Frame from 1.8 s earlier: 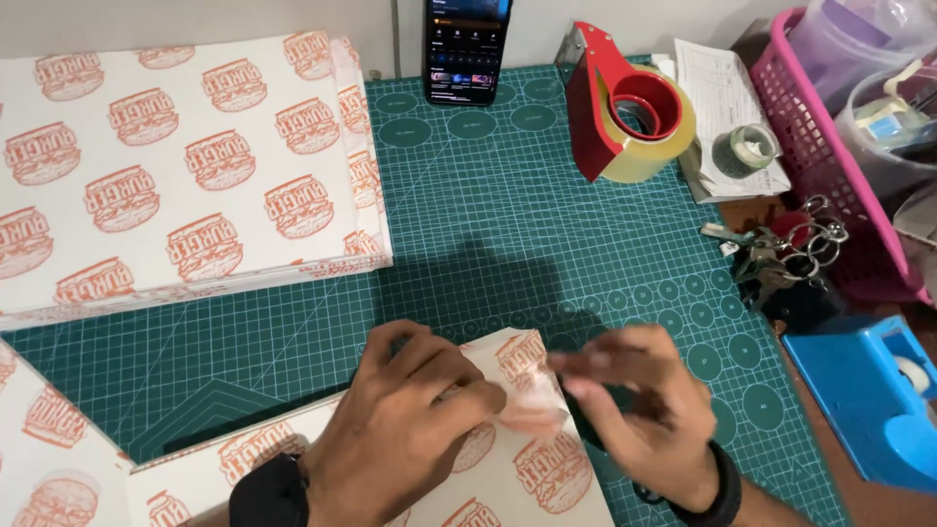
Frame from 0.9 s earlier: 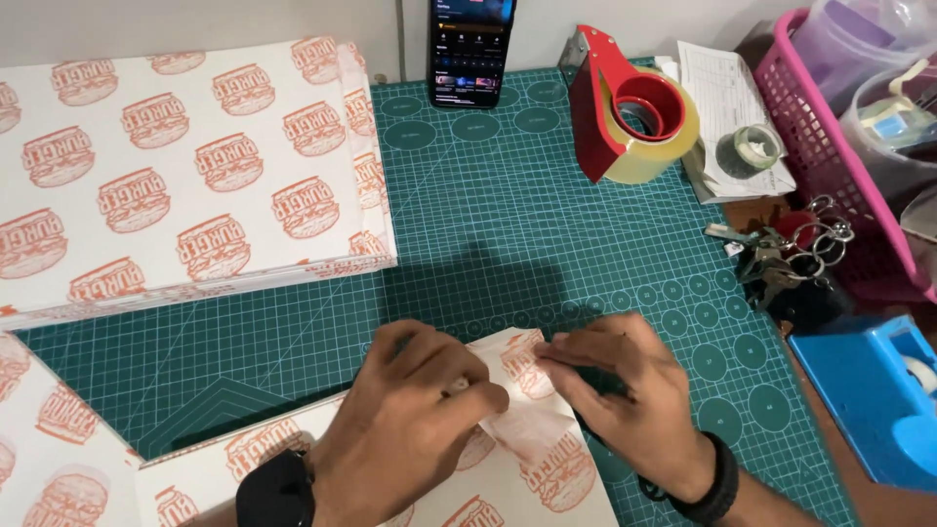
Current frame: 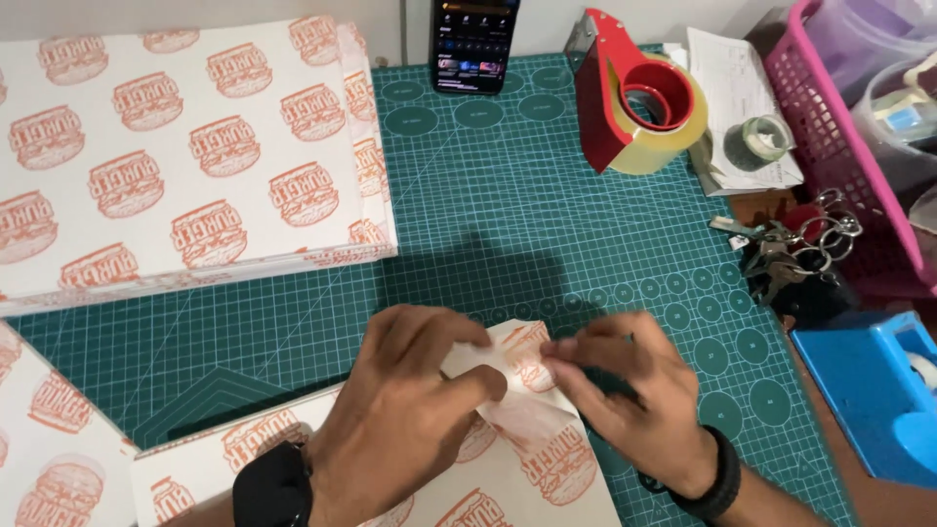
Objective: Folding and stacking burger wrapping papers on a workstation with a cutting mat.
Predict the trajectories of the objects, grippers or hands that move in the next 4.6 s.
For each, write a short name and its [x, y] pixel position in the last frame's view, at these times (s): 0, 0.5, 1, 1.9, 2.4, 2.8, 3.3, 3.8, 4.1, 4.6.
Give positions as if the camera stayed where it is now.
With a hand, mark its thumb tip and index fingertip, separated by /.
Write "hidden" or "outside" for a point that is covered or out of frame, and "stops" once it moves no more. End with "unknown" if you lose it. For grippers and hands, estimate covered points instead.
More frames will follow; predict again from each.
right hand: [548, 373]/[569, 351] [542, 367]/[562, 336] [542, 367]/[564, 336] [548, 386]/[572, 372] [545, 371]/[556, 346] [542, 363]/[563, 338] [544, 367]/[562, 340] [548, 369]/[567, 342] [560, 390]/[584, 368] [571, 389]/[591, 367]

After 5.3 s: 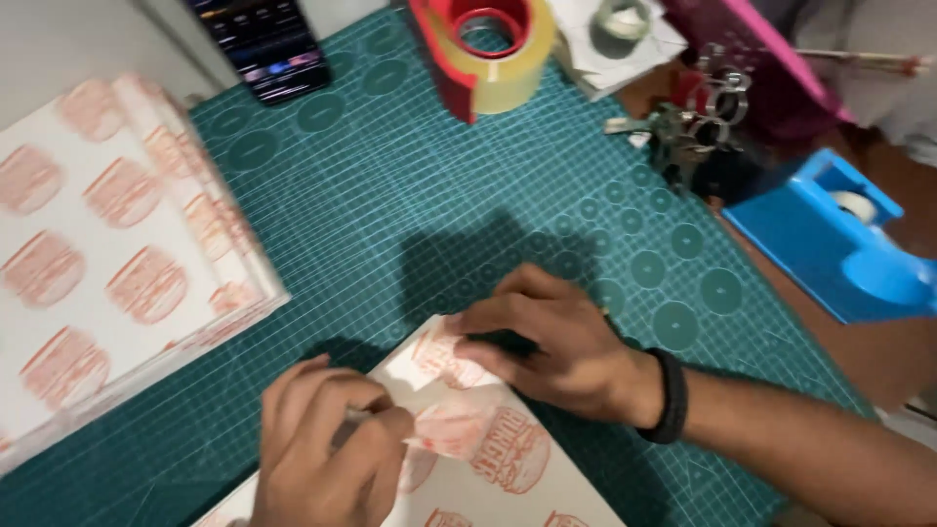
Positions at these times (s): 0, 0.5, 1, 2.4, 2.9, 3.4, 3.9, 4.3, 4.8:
stack of burger wrapping papers: [447, 461] [404, 493] [398, 494] [394, 503] [393, 502] [393, 498] [389, 500] stops
left hand: [379, 411]/[410, 431] [382, 413]/[413, 423] [389, 412]/[416, 419] [392, 414]/[412, 423] [393, 413]/[415, 413] [392, 407]/[411, 419] [384, 411]/[407, 418] [387, 411]/[406, 427] [380, 411]/[403, 411]
right hand: [465, 349]/[456, 321] [496, 389]/[476, 375] [471, 368]/[471, 336] [481, 377]/[489, 351] [479, 376]/[488, 348] [476, 373]/[480, 346] [476, 379]/[481, 353] [479, 386]/[486, 365] [477, 375]/[480, 348]

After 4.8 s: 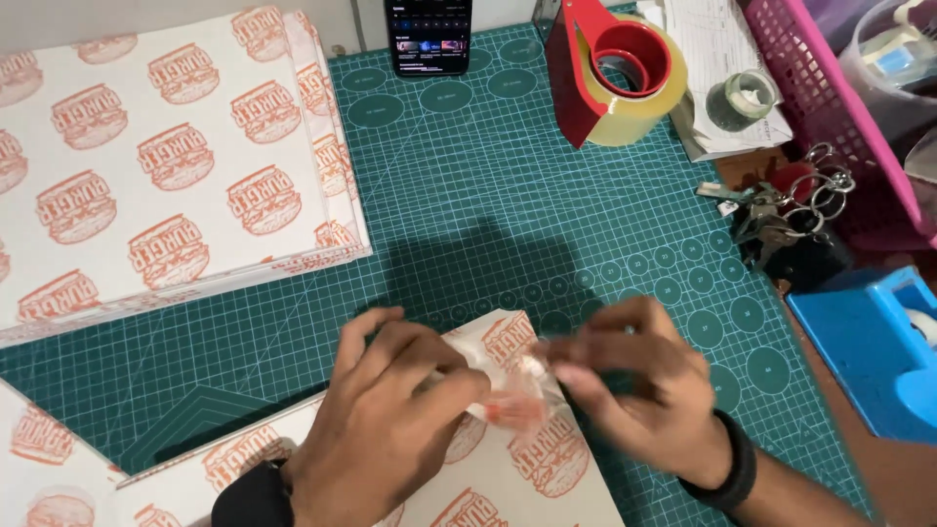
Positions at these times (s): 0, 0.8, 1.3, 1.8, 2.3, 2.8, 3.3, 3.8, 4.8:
left hand: [452, 382]/[475, 388] [446, 400]/[472, 403] [445, 396]/[473, 403] [452, 386]/[473, 397] [448, 386]/[471, 393] [452, 389]/[472, 381] [453, 395]/[478, 387] stops
right hand: [552, 376]/[562, 351] [534, 369]/[543, 348] [527, 363]/[545, 338] [525, 362]/[546, 336] [526, 358]/[547, 332] [529, 357]/[549, 329] [535, 361]/[555, 332] [538, 366]/[559, 346] [533, 386]/[553, 364]

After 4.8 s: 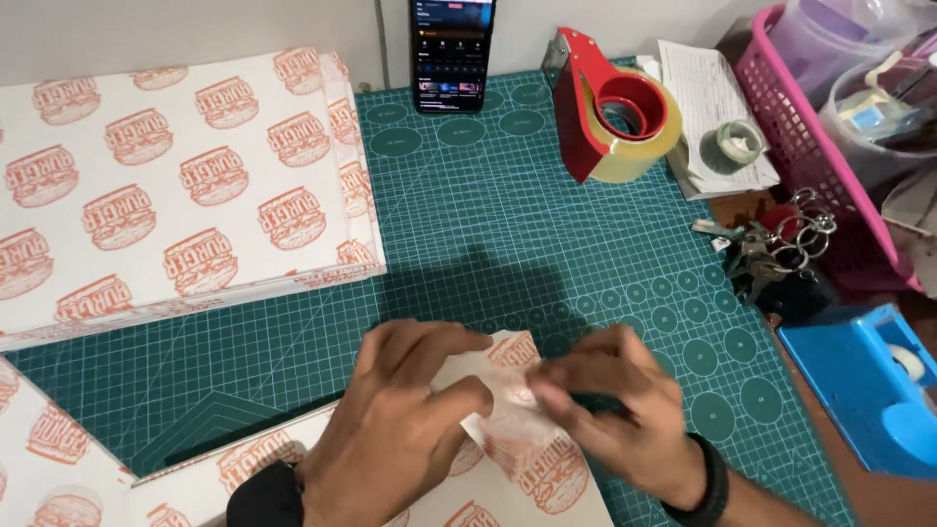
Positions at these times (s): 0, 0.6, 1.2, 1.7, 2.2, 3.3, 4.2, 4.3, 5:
right hand: [537, 399]/[556, 378] [539, 392]/[550, 369] [536, 393]/[551, 372] [531, 376]/[550, 351] [529, 373]/[552, 350] [531, 374]/[550, 347] [543, 380]/[553, 353] [535, 374]/[546, 346] [541, 404]/[562, 384]

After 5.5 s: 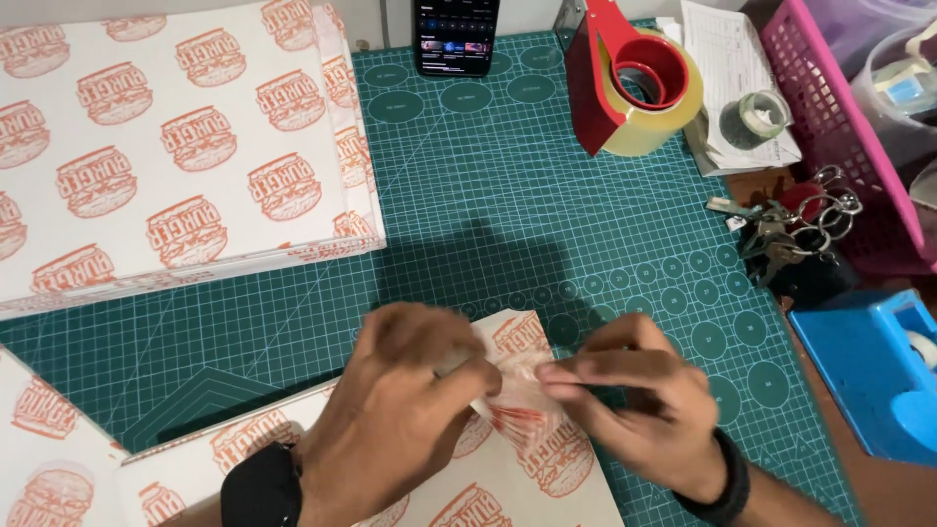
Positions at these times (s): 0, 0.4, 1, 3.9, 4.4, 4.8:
stack of burger wrapping papers: [436, 457] [438, 459] [414, 491] [430, 463] [557, 322] [555, 308]
thin batch of burger wrapping papers: [47, 448] [47, 448] [47, 448] hidden [411, 444] [408, 425]
left hand: [475, 386]/[488, 394] [468, 388]/[484, 396] [495, 405]/[510, 393] unknown
right hand: [558, 385]/[580, 369] [539, 380]/[553, 354] [548, 438]/[585, 424] [560, 379]/[533, 371] [558, 391]/[540, 408] [568, 377]/[527, 386]

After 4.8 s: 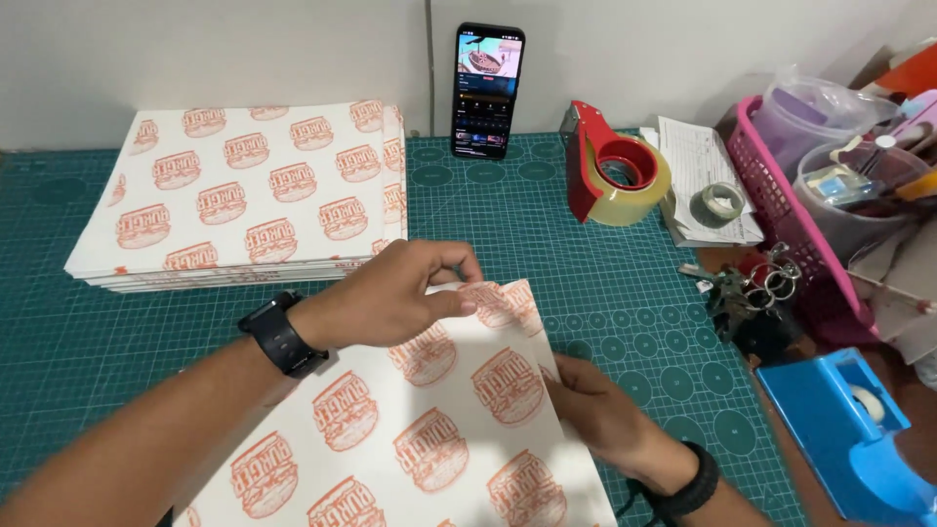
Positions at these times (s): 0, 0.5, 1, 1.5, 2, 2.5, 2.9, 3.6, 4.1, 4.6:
stack of burger wrapping papers: [527, 322] [420, 425] [451, 402] [481, 384] [574, 278] [760, 246] [729, 308] [724, 307] [722, 306] [732, 313]
thin batch of burger wrapping papers: [403, 432] [409, 429] [457, 405] [488, 388] [581, 282] [764, 251] [730, 313] [729, 311] [739, 312] [750, 319]
left hand: [477, 300]/[467, 302] [507, 311]/[506, 290] [247, 319]/[249, 286] [248, 326]/[233, 274] [414, 226]/[415, 194] [558, 176]/[560, 139] [566, 218]/[555, 171] [568, 228]/[563, 193] [586, 225]/[580, 213] [565, 250]/[564, 215]
right hand: [532, 377]/[500, 387] [522, 396]/[505, 392] [566, 368]/[541, 356] [597, 338]/[573, 324] [720, 296]/[707, 271] [881, 367]/[879, 350] [856, 399]/[904, 370] [873, 409]/[924, 406] unknown

